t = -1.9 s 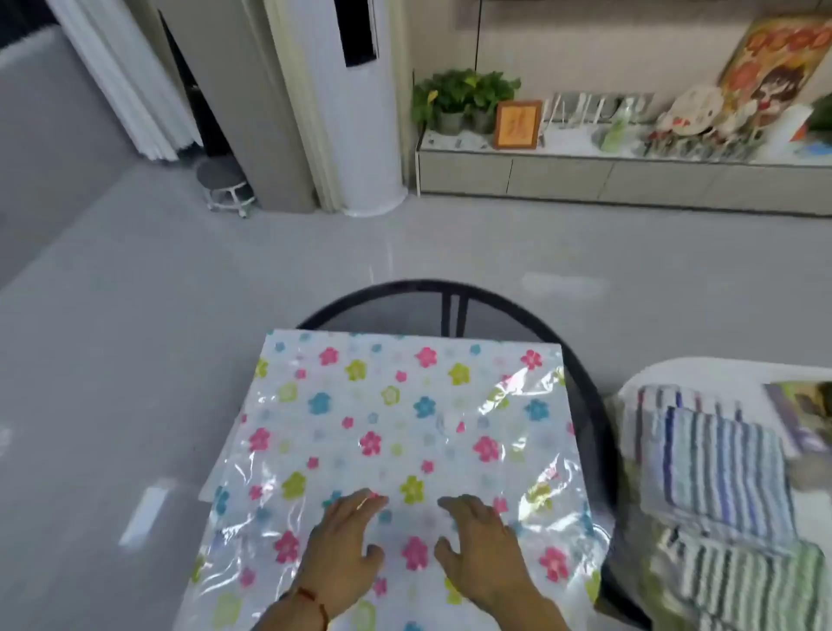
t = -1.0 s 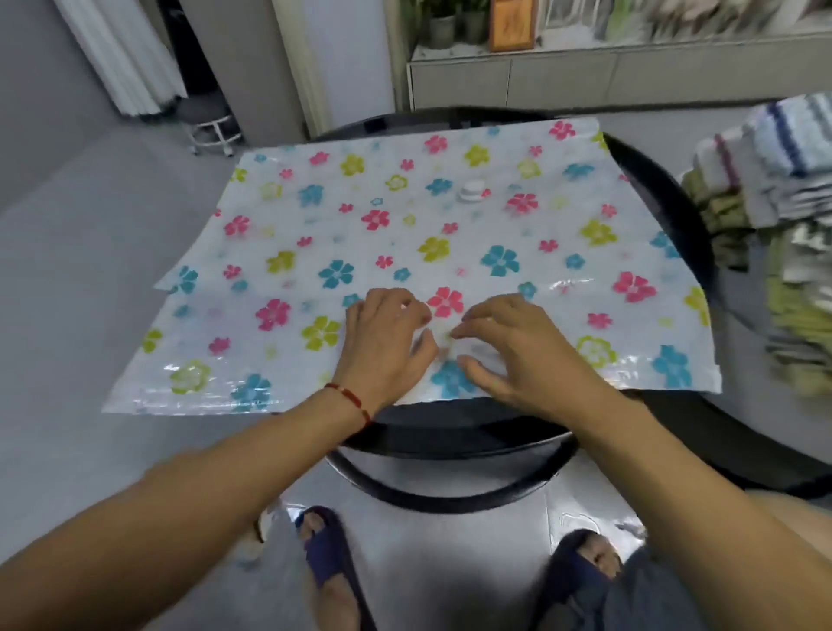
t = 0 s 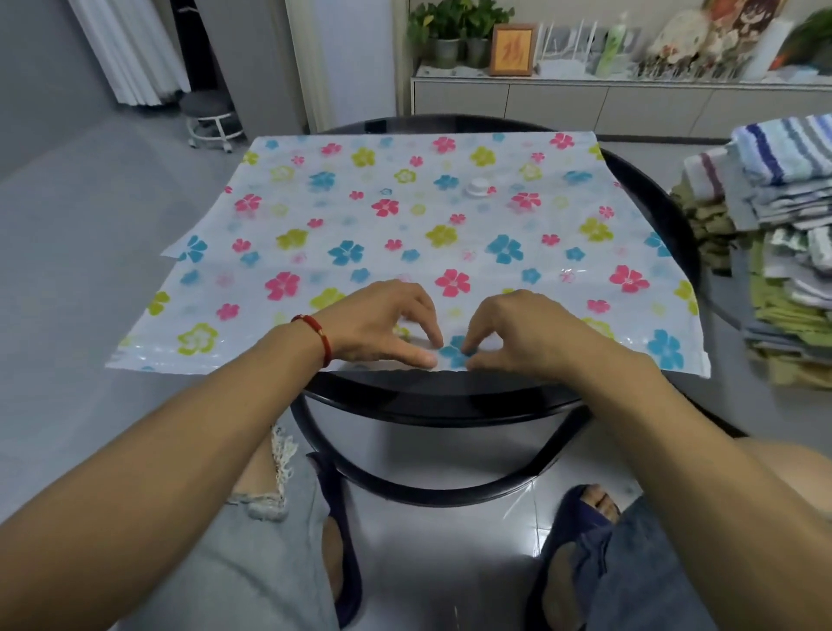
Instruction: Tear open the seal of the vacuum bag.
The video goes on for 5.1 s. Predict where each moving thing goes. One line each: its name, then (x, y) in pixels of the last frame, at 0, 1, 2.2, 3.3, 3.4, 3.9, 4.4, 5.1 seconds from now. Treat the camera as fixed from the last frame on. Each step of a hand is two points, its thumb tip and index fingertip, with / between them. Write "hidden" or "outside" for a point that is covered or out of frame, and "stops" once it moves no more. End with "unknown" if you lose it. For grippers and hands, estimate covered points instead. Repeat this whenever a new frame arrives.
floral vacuum bag: (419, 245) (417, 237) (411, 228) (441, 221) (446, 221) (425, 227) (430, 242) (424, 244)
left hand: (442, 360)/(440, 347) (440, 314)/(438, 322) (452, 331)/(456, 264) (471, 276)/(466, 233) (465, 281)/(454, 257) (504, 225)/(516, 172) (491, 238)/(492, 193) (381, 312)/(401, 298)
right hand: (462, 356)/(459, 347) (455, 325)/(436, 337) (485, 394)/(482, 371) (556, 308)/(526, 252) (563, 308)/(537, 289) (583, 351)/(571, 359) (623, 301)/(640, 268) (476, 352)/(481, 365)

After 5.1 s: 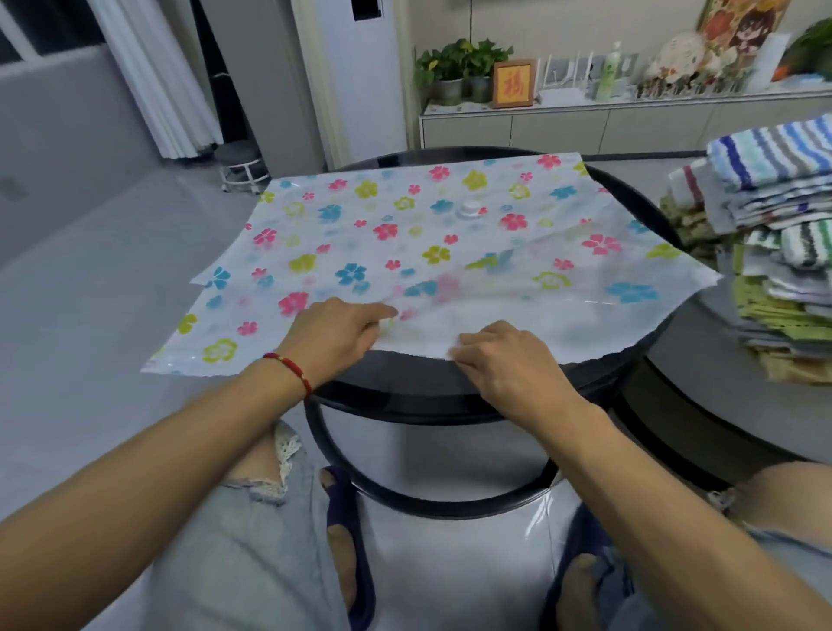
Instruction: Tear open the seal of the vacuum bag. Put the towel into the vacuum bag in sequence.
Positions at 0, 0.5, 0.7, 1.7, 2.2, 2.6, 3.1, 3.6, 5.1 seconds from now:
floral vacuum bag: (422, 263) (445, 254) (445, 255) (447, 255) (447, 256) (444, 253) (435, 257) (434, 255) (438, 242)
blue striped towel: (780, 163) (780, 163) (780, 163) (780, 163) (780, 163) (780, 163) (780, 163) (780, 163) outside
left hand: (377, 322)/(396, 310) (350, 240)/(384, 231) (361, 241)/(385, 237) (265, 261)/(294, 266) (247, 276)/(290, 272) (236, 220)/(267, 214) (421, 250)/(459, 237) (430, 236)/(442, 179) (512, 226)/(507, 140)
right hand: (465, 356)/(470, 368) (434, 370)/(416, 376) (406, 357)/(410, 351) (350, 365)/(333, 371) (303, 344)/(278, 334) (330, 381)/(324, 397) (460, 337)/(492, 309) (497, 323)/(495, 298) outside

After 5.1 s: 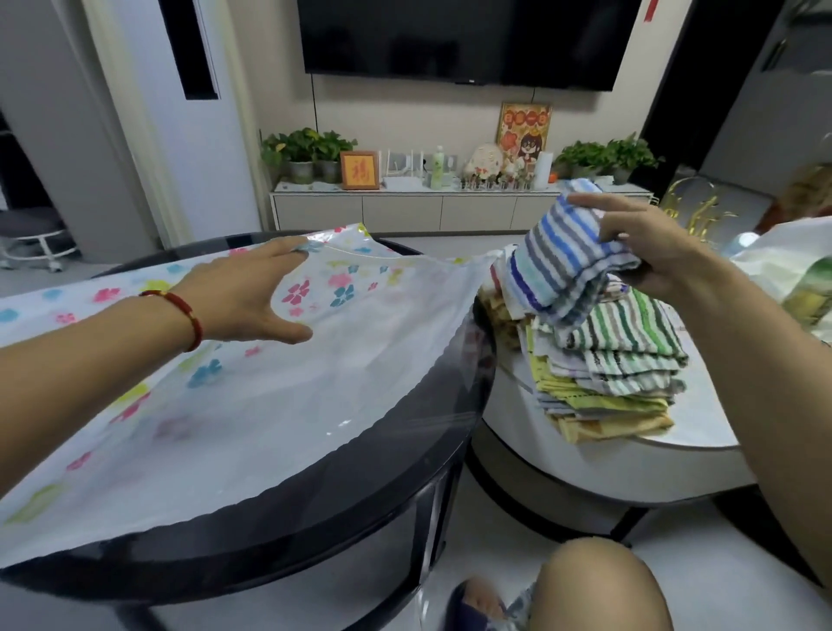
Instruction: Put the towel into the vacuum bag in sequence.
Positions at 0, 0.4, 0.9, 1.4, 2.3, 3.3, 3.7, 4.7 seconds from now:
floral vacuum bag: (241, 358) (217, 371) (223, 367) (203, 377) (267, 338) (184, 361) (172, 375) (234, 375)
blue striped towel: (566, 258) (355, 348) (364, 285) stops
white towel with red and blue stripes: (510, 286) (510, 286) (510, 286) (510, 286) (547, 271) (264, 318) (259, 306) (267, 319)
green and white striped towel: (621, 336) (621, 336) (621, 336) (621, 336) (621, 336) (621, 336) (621, 336) (600, 323)
left hand: (320, 336)/(312, 248) (284, 332)/(305, 226) (273, 345)/(310, 250) (303, 323)/(313, 234) (332, 299)/(344, 211) (226, 294)/(240, 186) (205, 323)/(242, 220) (311, 345)/(323, 257)
right hand: (598, 240)/(563, 208) (378, 316)/(367, 308) (363, 300)/(375, 289) (388, 311)/(379, 308) (579, 264)/(560, 257) (270, 347)/(269, 331) (262, 326)/(257, 314) (633, 341)/(628, 323)

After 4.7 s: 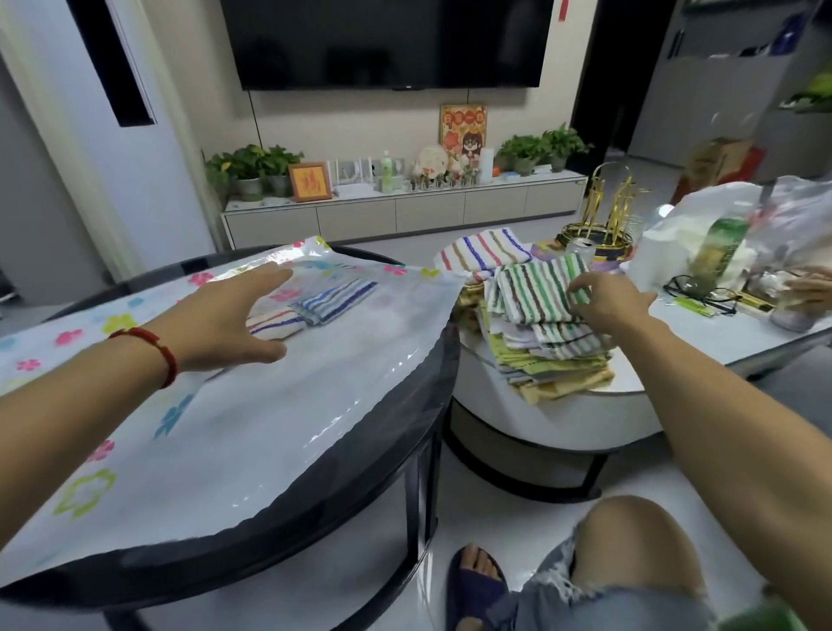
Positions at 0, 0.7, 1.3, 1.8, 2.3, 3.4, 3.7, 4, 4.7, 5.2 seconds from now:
floral vacuum bag: (221, 384) (170, 406) (213, 361) (189, 371) (183, 398) (206, 387) (193, 387) (198, 377) (200, 379) (216, 393)
green and white striped towel: (543, 297) (455, 373) (118, 355) (98, 374) (51, 388) stops
white towel with pastel stripes: (526, 338) (526, 338) (526, 338) (526, 338) (526, 338) (517, 349) (332, 363) (299, 273) (331, 277) (328, 291)
lime and green patterned towel: (533, 364) (533, 364) (533, 364) (533, 364) (533, 364) (533, 364) (533, 364) (533, 364) (533, 364) (524, 319)
left hand: (290, 348)/(289, 267) (190, 482)/(211, 411) (80, 435)/(100, 293) (80, 444)/(76, 303) (197, 419)/(207, 318) (288, 311)/(288, 236) (278, 315)/(274, 211) (267, 301)/(262, 194) (284, 311)/(283, 217) (330, 336)/(340, 262)
right hand: (573, 309)/(567, 294) (486, 338)/(450, 323) (116, 357)/(122, 328) (103, 415)/(90, 402) (313, 412)/(301, 416) (530, 310)/(497, 302) (367, 326)/(333, 309) (325, 279)/(326, 256) (351, 302)/(346, 281) (549, 319)/(553, 314)

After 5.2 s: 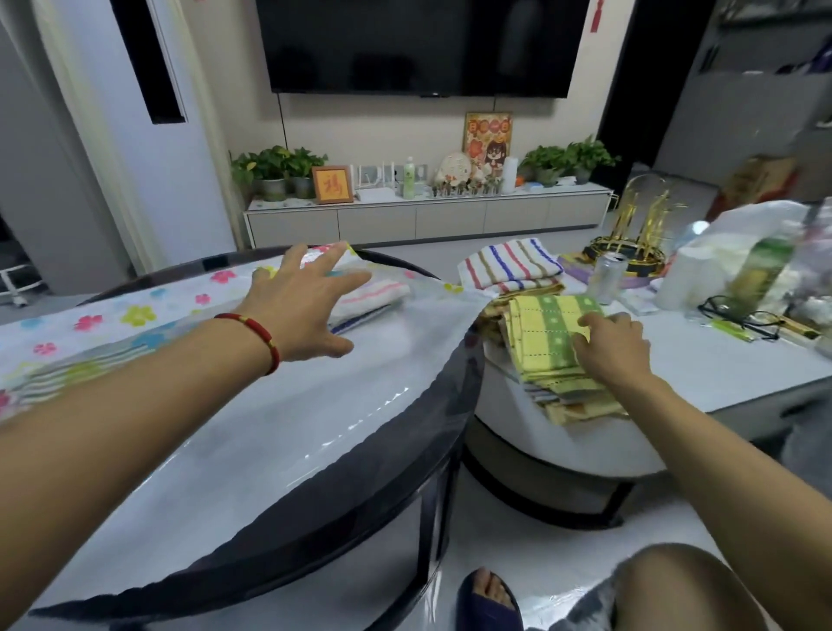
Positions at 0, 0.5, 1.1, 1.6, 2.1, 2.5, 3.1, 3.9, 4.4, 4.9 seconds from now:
floral vacuum bag: (234, 397) (239, 398) (191, 383) (206, 380) (204, 390) (248, 382) (235, 396) (236, 372) (227, 358) (224, 387)
lime and green patterned towel: (553, 334) (559, 352) (268, 387) (263, 306) (260, 308) (257, 309) stops
grey towel: (559, 394) (559, 394) (559, 394) (559, 394) (559, 394) (553, 343) (566, 335) (167, 379) (132, 353) (131, 357)
left hand: (354, 343)/(368, 266) (318, 358)/(325, 310) (209, 345)/(238, 220) (224, 334)/(244, 222) (316, 354)/(343, 278) (345, 337)/(362, 283) (300, 373)/(311, 333) (94, 412)/(109, 257) (67, 401)/(83, 241) (233, 379)/(254, 279)
right hand: (580, 336)/(584, 330) (582, 339)/(562, 318) (306, 351)/(285, 326) (257, 337)/(259, 310) (456, 366)/(445, 377) (573, 350)/(594, 336) (583, 323)/(574, 297) (186, 352)/(182, 322) (83, 379)/(138, 343) (361, 394)/(349, 395)

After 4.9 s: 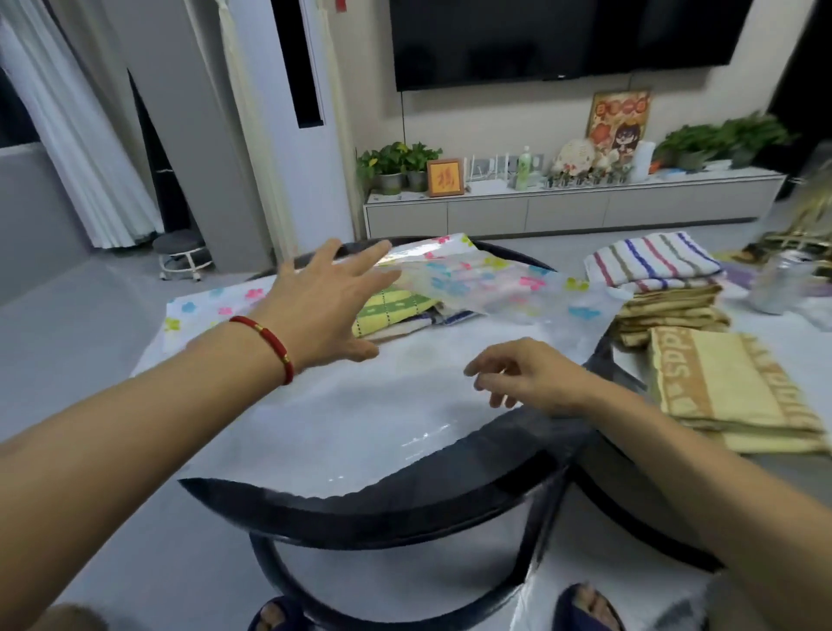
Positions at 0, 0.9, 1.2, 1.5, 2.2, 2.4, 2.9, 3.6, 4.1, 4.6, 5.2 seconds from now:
floral vacuum bag: (370, 358) (398, 364) (386, 368) (377, 352) (374, 362) (373, 364) (389, 366) (383, 367) (369, 363) (384, 360) (413, 343)
yellow towel with lettering: (728, 380) (717, 373) (730, 371) (663, 395) (516, 307) (519, 305) (587, 324) stops
yellow towel with lettering: (761, 438) (761, 438) (761, 438) (761, 438) (761, 438) (761, 438) (720, 398) (719, 408) (511, 361) (510, 304) (511, 306)
left hand: (378, 351)/(400, 263) (477, 348)/(502, 289) (468, 327)/(495, 257) (464, 309)/(490, 220) (461, 331)/(495, 252) (462, 333)/(493, 256) (486, 348)/(518, 286) (482, 340)/(513, 271) (461, 319)/(498, 226) (475, 316)/(509, 242) (501, 281)/(514, 239)
right hand: (486, 381)/(473, 380) (747, 384)/(769, 360) (744, 356)/(732, 329) (635, 354)/(596, 330) (479, 340)/(487, 335) (481, 335)/(483, 315) (710, 374)/(721, 381) (714, 381)/(705, 359) (519, 338)/(502, 308) (535, 319)/(535, 306) (663, 261)/(668, 257)

